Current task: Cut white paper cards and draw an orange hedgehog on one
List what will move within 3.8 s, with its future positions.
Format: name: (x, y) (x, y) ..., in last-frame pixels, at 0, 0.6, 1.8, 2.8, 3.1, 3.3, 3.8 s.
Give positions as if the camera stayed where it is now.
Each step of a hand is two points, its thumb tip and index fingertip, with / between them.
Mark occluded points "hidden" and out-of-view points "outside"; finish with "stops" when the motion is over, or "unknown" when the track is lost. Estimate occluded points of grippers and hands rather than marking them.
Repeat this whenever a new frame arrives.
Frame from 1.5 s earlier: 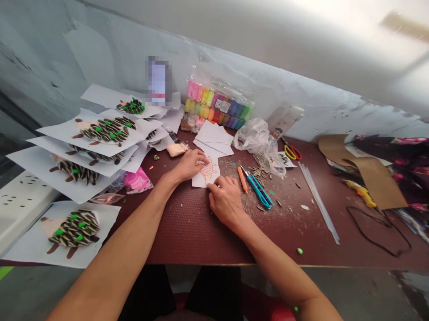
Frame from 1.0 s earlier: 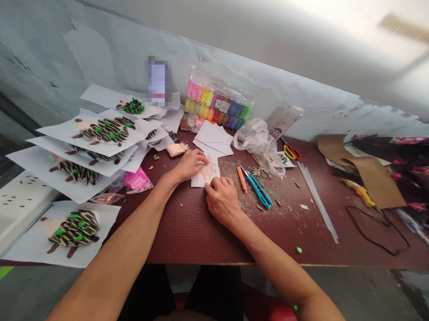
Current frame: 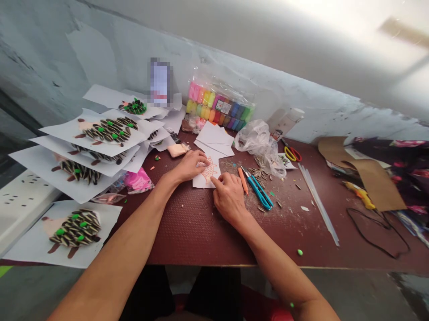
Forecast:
right hand: (217, 186)/(210, 180) (214, 188)/(209, 186) (215, 187)/(209, 187) (209, 189)/(208, 191) (212, 188)/(208, 187) (211, 189)/(207, 189) (214, 186)/(206, 182)

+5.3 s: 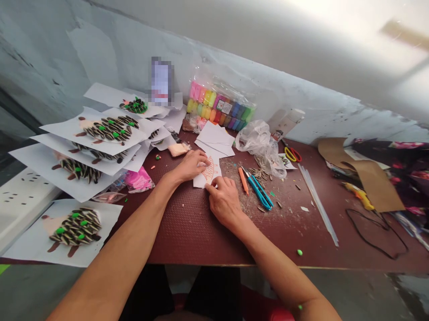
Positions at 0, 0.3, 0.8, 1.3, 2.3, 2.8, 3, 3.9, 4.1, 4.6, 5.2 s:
white card with orange hedgehog drawing: (207, 173) (207, 173) (208, 173) (208, 173) (202, 169) (202, 170) (202, 170) (202, 171) (200, 171) (199, 172) (199, 182)
left hand: (205, 166)/(210, 167) (204, 167)/(209, 167) (205, 166)/(210, 166) (205, 166)/(209, 166) (193, 158)/(199, 158) (197, 158)/(198, 157) (197, 159)/(200, 159) (195, 159)/(196, 156) (192, 159)/(197, 156) (191, 159)/(199, 157) (191, 167)/(198, 167)
right hand: (211, 190)/(206, 191) (218, 184)/(210, 183) (210, 189)/(207, 190) (215, 190)/(206, 191) (217, 189)/(210, 185) (216, 187)/(209, 181) (216, 185)/(208, 179) (227, 175)/(219, 169) (219, 163)/(215, 154) (219, 164)/(217, 161) (210, 180)/(206, 182)

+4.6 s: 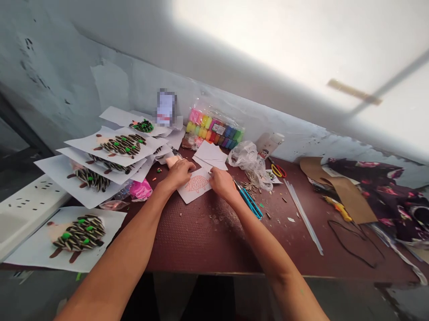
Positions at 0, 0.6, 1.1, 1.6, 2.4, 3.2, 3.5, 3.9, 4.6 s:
white card with orange hedgehog drawing: (195, 185) (196, 194) stops
left hand: (188, 172)/(195, 171) (188, 180)/(194, 180) (187, 181)/(194, 181) (186, 181)/(194, 181) (184, 181)/(194, 180) (184, 181)/(195, 178) (186, 180)/(195, 178) (183, 187)/(194, 177) (184, 196)/(196, 181)
right hand: (214, 177)/(212, 174) (206, 191)/(202, 193) (190, 192)/(181, 191) (189, 192)/(184, 193) (193, 195)/(183, 194) (208, 191)/(198, 188) (203, 195)/(191, 194) (203, 192)/(191, 192) (198, 194)/(189, 193)

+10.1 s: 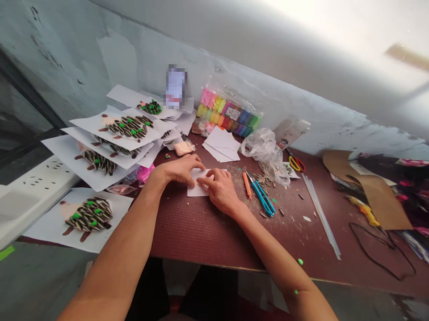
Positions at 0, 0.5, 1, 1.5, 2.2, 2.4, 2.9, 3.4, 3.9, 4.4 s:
left hand: (192, 185)/(205, 173) (189, 179)/(204, 172) (191, 180)/(203, 173) (194, 172)/(199, 173) (193, 187)/(198, 175) (192, 186)/(198, 174) (192, 182)/(199, 174) (194, 169)/(196, 172) (199, 163)/(200, 165) (199, 164)/(202, 165)
right hand: (208, 183)/(196, 181) (208, 185)/(196, 183) (210, 185)/(198, 183) (209, 187)/(196, 186) (205, 187)/(195, 185) (205, 186)/(195, 185) (215, 181)/(202, 176) (222, 180)/(212, 173) (216, 185)/(206, 181) (202, 187)/(199, 181)

